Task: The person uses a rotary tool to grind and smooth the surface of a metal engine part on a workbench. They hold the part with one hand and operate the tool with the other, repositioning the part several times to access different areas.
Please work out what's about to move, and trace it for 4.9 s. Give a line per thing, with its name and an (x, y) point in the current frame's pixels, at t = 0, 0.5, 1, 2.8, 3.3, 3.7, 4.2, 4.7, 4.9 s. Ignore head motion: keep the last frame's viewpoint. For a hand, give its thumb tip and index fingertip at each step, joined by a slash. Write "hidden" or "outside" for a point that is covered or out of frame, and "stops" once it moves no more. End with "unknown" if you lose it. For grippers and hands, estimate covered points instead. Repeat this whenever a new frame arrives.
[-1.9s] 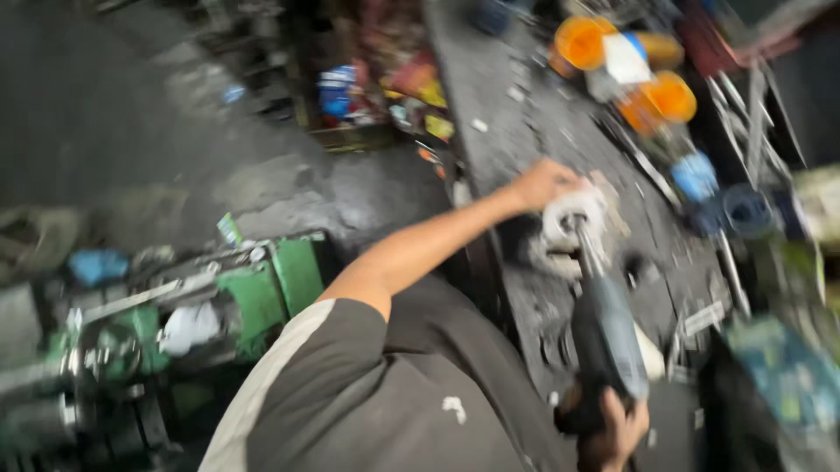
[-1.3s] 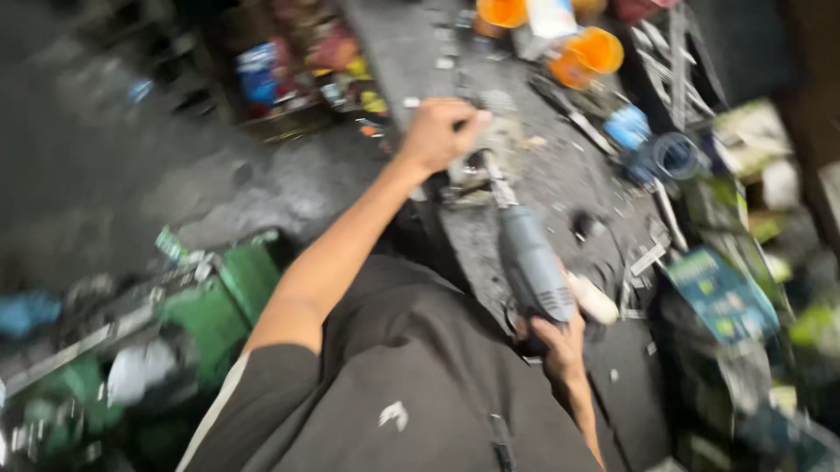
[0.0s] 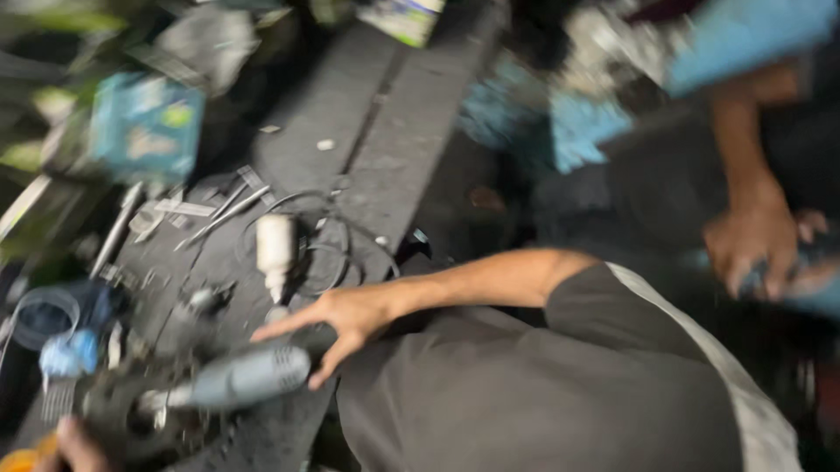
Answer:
grey corded electric drill: (243, 378) (266, 400) (242, 427) hidden hidden (276, 402) (285, 391) (312, 368) (322, 364)
metal engine cylinder head: (131, 409) (144, 394) (154, 380) hidden hidden hidden (155, 414) (146, 419) (144, 418)
right hand: (324, 386)/(256, 339) (293, 445)/(236, 384) (287, 466)/(239, 397) (293, 392)/(283, 381) unknown

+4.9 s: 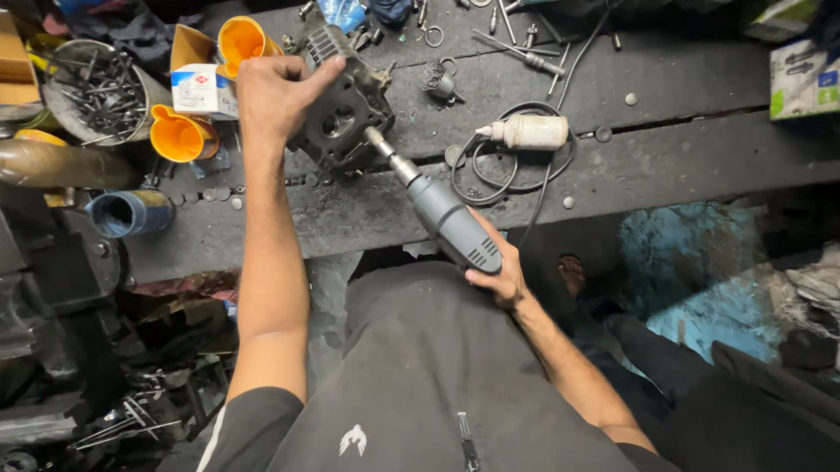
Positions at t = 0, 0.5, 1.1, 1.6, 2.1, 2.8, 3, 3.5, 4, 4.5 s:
grey corded electric drill: (449, 222) (433, 218) (432, 211) (429, 213) (431, 214) (408, 228) (402, 231) (405, 238) (404, 247) (405, 251)
metal engine cylinder head: (340, 108) (343, 112) (343, 105) (343, 109) (345, 108) (354, 122) (357, 132) (360, 135) (357, 152) (362, 155)
left hand: (338, 62)/(304, 95) (347, 70)/(313, 92) (352, 64)/(312, 87) (356, 63)/(315, 85) (356, 62)/(313, 81) (361, 108)/(321, 101) (354, 133)/(315, 120) (361, 141)/(319, 129) (369, 165)/(326, 158) (371, 168)/(330, 162)
right hand: (469, 275)/(471, 209) (451, 276)/(455, 202) (451, 271)/(452, 200) (451, 269)/(456, 202) (442, 273)/(450, 202) (428, 287)/(435, 213) (423, 291)/(429, 211) (421, 295)/(429, 217) (423, 304)/(431, 224) (425, 308)/(434, 228)

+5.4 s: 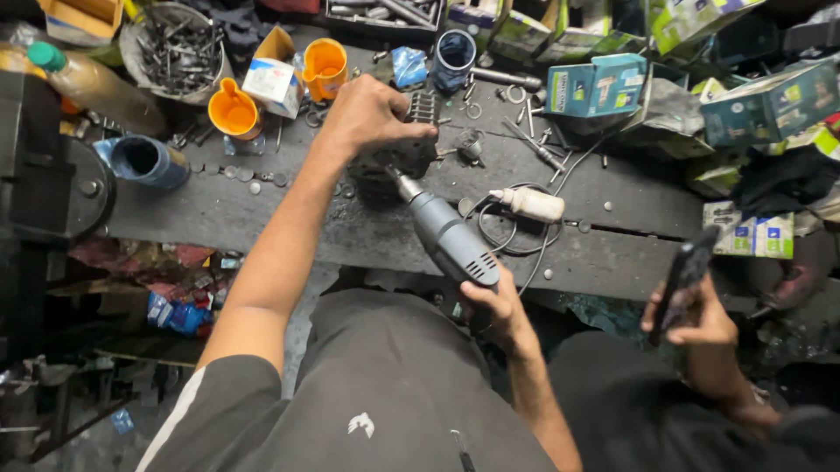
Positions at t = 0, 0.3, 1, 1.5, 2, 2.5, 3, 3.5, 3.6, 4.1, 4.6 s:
grey corded electric drill: (449, 239) (441, 241) (444, 244) (447, 242) (451, 245) (442, 236) (533, 262) (483, 266) (481, 261) (486, 171) (412, 112)
metal engine cylinder head: (398, 144) (397, 147) (402, 141) (402, 141) (401, 154) (393, 129) (392, 143) (427, 175) (427, 175) (421, 165) (414, 183)
left hand: (431, 131)/(390, 123) (431, 130)/(399, 119) (429, 104)/(397, 111) (423, 106)/(388, 119) (429, 139)/(397, 126) (409, 84)/(379, 94) (365, 119)/(357, 134) (400, 238)/(393, 202) (396, 231)/(381, 170) (390, 218)/(384, 145) (387, 214)/(369, 131)
right hand: (465, 287)/(466, 248) (448, 296)/(469, 224) (440, 299)/(469, 236) (448, 298)/(479, 233) (472, 292)/(471, 246) (441, 289)/(472, 232) (532, 322)/(527, 298) (498, 321)/(513, 268) (493, 312)/(506, 262) (508, 182)/(515, 189) (413, 160)/(469, 142)

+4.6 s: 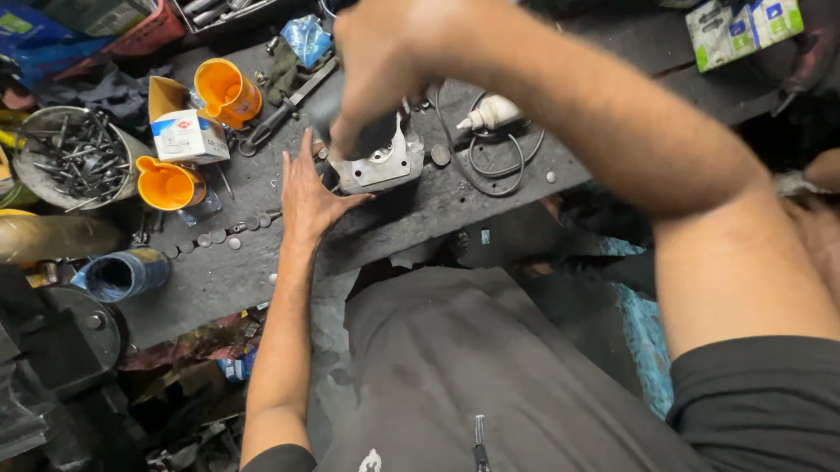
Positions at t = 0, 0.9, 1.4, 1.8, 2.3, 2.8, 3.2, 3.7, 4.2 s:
grey corded electric drill: (328, 102) (493, 216) (401, 202) (411, 89) (828, 128) (721, 256) (677, 258) (640, 226) (480, 206)
white plastic squeeze bottle: (495, 113) (495, 113) (495, 113) (495, 113) (495, 113) (542, 101) (615, 30) (629, 22) (629, 22)
left hand: (368, 199)/(305, 129) (381, 220)/(350, 204) (348, 154)/(350, 132) (340, 151)/(337, 133) (487, 195)/(484, 168) (520, 127)/(525, 84) (605, 26)/(615, 8) (512, 25)/outside (339, 110)/(346, 92)
right hand: (357, 153)/(404, 101) (524, 263)/(523, 198) (419, 261)/(408, 161) (432, 98)/(456, 55) (837, 246)/(715, 195) (716, 315)/(676, 282) (685, 311)/(656, 284) (667, 273)/(638, 244) (520, 255)/(516, 188)

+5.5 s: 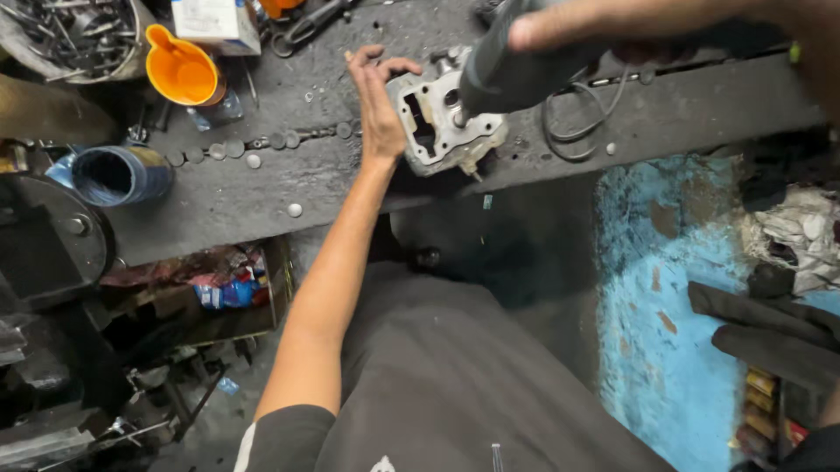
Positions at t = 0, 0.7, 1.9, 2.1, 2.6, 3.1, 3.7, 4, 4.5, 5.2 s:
grey corded electric drill: (518, 63) (575, 241) (491, 255) (504, 267) (471, 272) (500, 289) (504, 302) (515, 294) (500, 304) (512, 274)
metal engine cylinder head: (446, 118) (446, 105) (451, 117) (449, 133) (440, 149) (457, 163) (448, 152) (441, 153) (437, 151) (432, 149)
left hand: (371, 68)/(382, 46) (397, 56)/(409, 47) (459, 55)/(428, 54) (452, 70)/(420, 76) (462, 96)/(426, 96) (470, 107)/(440, 106) (451, 89)/(423, 94) (450, 91)/(422, 89) unknown
right hand: (522, 47)/(567, 37) (610, 285)/(567, 259) (484, 291)/(517, 251) (497, 300)/(528, 260) (463, 306)/(499, 263) (493, 325)/(527, 276) (494, 349)/(535, 280) (512, 341)/(546, 277) (499, 340)/(528, 305) (520, 316)/(536, 260)

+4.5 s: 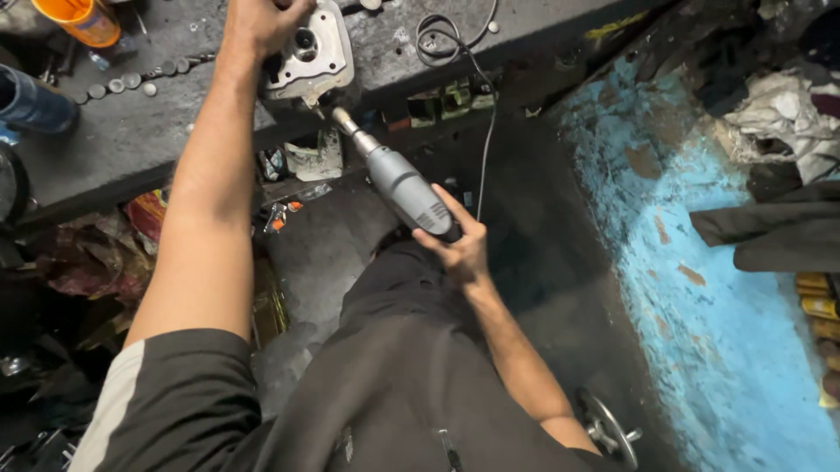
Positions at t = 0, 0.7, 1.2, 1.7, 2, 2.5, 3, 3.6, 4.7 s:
grey corded electric drill: (408, 191) (392, 135) (394, 189) (396, 182) (396, 156) (416, 122) (430, 176) (367, 159) (360, 177)
right hand: (419, 235)/(439, 190) (411, 177)/(418, 122) (416, 212)/(422, 183) (415, 219)/(417, 187) (419, 184)/(407, 187) (452, 132)/(437, 156) (450, 212)/(446, 188) (368, 218)/(396, 132) (367, 229)/(386, 156)

